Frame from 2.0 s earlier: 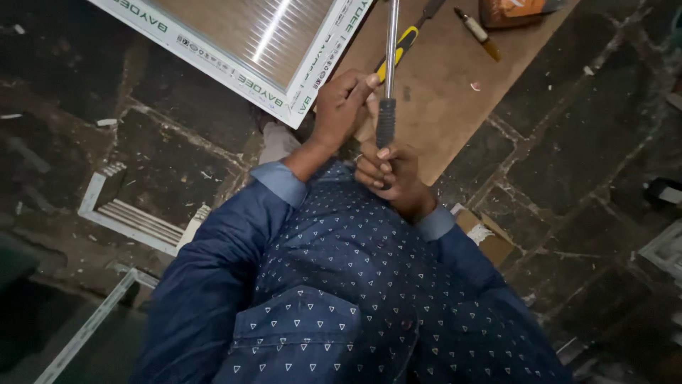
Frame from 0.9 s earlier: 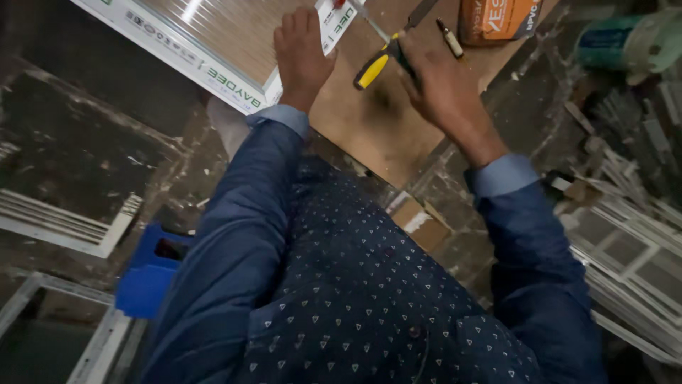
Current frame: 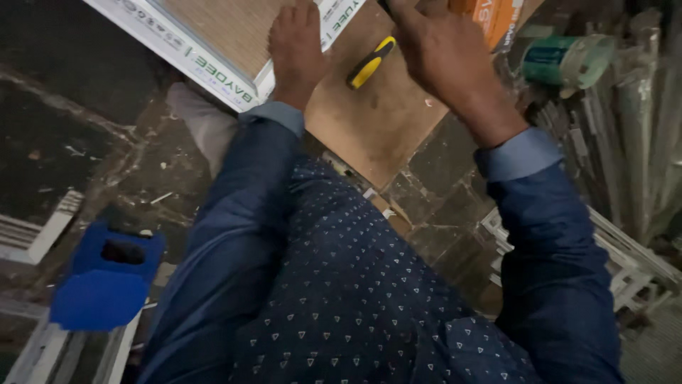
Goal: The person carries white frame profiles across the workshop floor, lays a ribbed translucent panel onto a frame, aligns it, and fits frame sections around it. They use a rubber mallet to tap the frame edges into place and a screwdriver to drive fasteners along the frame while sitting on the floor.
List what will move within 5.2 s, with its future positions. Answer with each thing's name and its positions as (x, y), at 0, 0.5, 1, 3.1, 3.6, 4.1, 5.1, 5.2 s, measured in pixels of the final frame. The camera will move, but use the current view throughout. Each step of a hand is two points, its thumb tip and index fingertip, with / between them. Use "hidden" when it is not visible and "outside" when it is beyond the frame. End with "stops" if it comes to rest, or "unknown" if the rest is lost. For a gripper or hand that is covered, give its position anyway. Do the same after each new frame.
small mallet with red tip and black grip: (386, 6) outside outside hidden hidden hidden (358, 106) (339, 102)
left hand: (332, 50)/(315, 10) (332, 45)/(321, 13) (337, 42)/(323, 11) (338, 47)/(326, 14) (336, 47)/(323, 18) (331, 47)/(316, 16) (211, 131)/(191, 105) (173, 140)/(153, 126)
right hand: (399, 33)/(384, 1) (418, 28)/outside (435, 21)/outside outside outside outside (351, 142)/(354, 126) (338, 139)/(346, 117)

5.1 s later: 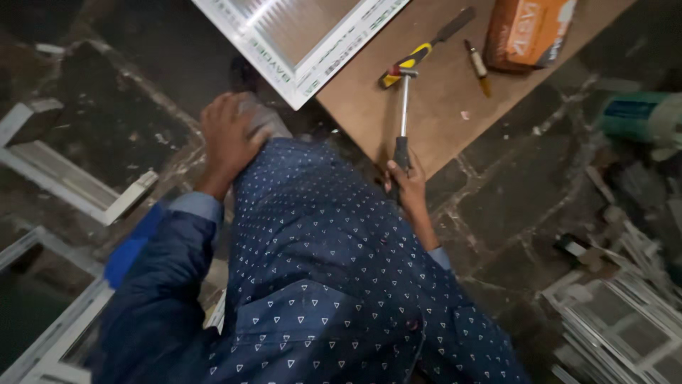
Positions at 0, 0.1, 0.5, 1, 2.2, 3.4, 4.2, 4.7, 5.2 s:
small mallet with red tip and black grip: (403, 128) (385, 122) (348, 108) (359, 112) outside outside outside stops
left hand: (266, 131)/(255, 106) (235, 136)/(222, 121) (193, 171)/(179, 162) (162, 185)/(155, 179) outside outside outside outside outside
right hand: (390, 161)/(397, 148) (378, 156)/(389, 137) (367, 144)/(367, 111) (386, 153)/(386, 121) outside outside outside outside outside

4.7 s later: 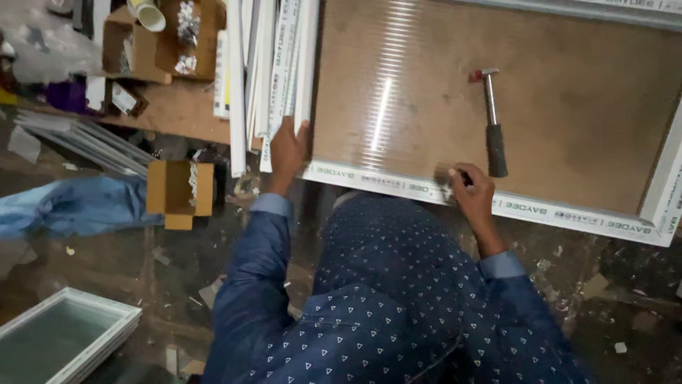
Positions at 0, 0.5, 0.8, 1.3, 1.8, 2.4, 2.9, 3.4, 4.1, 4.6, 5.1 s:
small mallet with red tip and black grip: (493, 122) (493, 122) (493, 122) (493, 122) (493, 122) (493, 122) (493, 122) (485, 115) (474, 119) (473, 165) (429, 173)
white glazing bead strip: (306, 48) (315, 63) (311, 56) (307, 62) (303, 59) (301, 62) (298, 70) (287, 67) (279, 52) (284, 55) (278, 79)
left hand: (305, 119)/(294, 123) (313, 122)/(300, 111) (307, 121)/(297, 104) (301, 123)/(292, 108) (293, 121)/(284, 107) (288, 120)/(279, 119) (290, 121)/(277, 123) (284, 118)/(258, 112) (283, 116)/(259, 121) (280, 119)/(253, 117) (349, 150)/(347, 156)
right hand: (449, 176)/(453, 171) (452, 199)/(455, 194) (470, 205)/(474, 201) (470, 200)/(472, 197) (467, 197)/(468, 194) (471, 197)/(473, 194) (478, 190)/(481, 188) (488, 153)/(506, 132) (469, 130)/(467, 129) (456, 180)/(463, 174) (431, 190)/(434, 170)

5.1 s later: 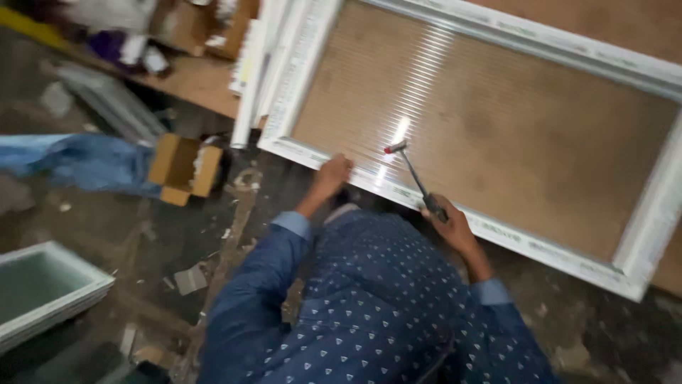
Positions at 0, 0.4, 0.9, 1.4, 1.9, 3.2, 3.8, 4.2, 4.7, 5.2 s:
small mallet with red tip and black grip: (422, 189) (384, 192) (399, 193) (399, 192) (379, 188) (422, 186) (369, 213) (368, 237) (368, 274) (347, 263)
left hand: (352, 158)/(350, 164) (332, 163)/(343, 181) (361, 169)/(364, 177) (369, 161)/(363, 176) (332, 162)/(339, 184) (311, 126)/(319, 129) (301, 129)/(305, 121) (283, 163)/(286, 161) (275, 149)/(278, 144) (302, 134)/(316, 130)
right hand: (423, 211)/(430, 193) (398, 215)/(397, 192) (400, 211)/(410, 207) (400, 213)/(409, 211) (387, 206)/(397, 201) (412, 212)/(420, 214) (352, 232)/(363, 237) (350, 252)/(359, 254) (349, 281)/(354, 284) (328, 269)/(335, 274)

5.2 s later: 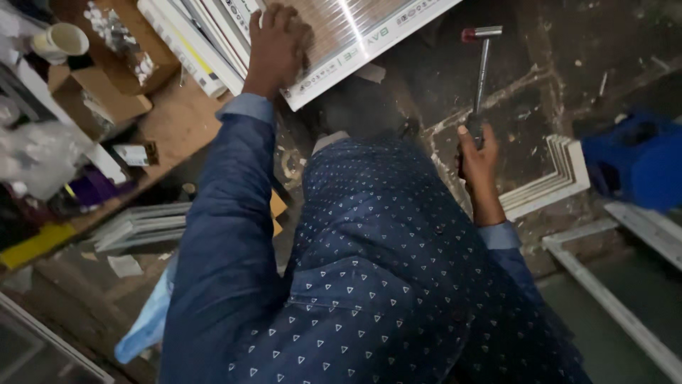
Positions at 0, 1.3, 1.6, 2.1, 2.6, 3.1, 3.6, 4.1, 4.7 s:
small mallet with red tip and black grip: (478, 101) (340, 121) (344, 118) (338, 119) (352, 117) (357, 114) (357, 111) (360, 112) (344, 121)
left hand: (299, 51)/(306, 31) (299, 105)/(305, 64) (303, 112)/(314, 77) (305, 108)/(314, 73) stops
right hand: (459, 130)/(467, 128) (340, 144)/(356, 130) (345, 140)/(358, 123) (343, 144)/(359, 130) (350, 144)/(366, 130) (349, 139)/(369, 123) (347, 137)/(359, 126) (347, 139)/(359, 128) (342, 144)/(353, 134)

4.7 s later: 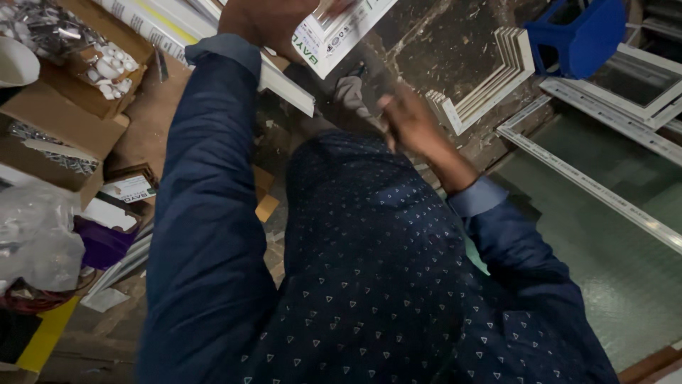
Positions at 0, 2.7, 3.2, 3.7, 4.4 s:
small mallet with red tip and black grip: (377, 69) (401, 23) (376, 28) (397, 10) (335, 8)
right hand: (388, 97)/(385, 81) (388, 61)/(385, 45) (374, 72)/(370, 56) (395, 52)/(394, 43) (354, 34)/(344, 23)

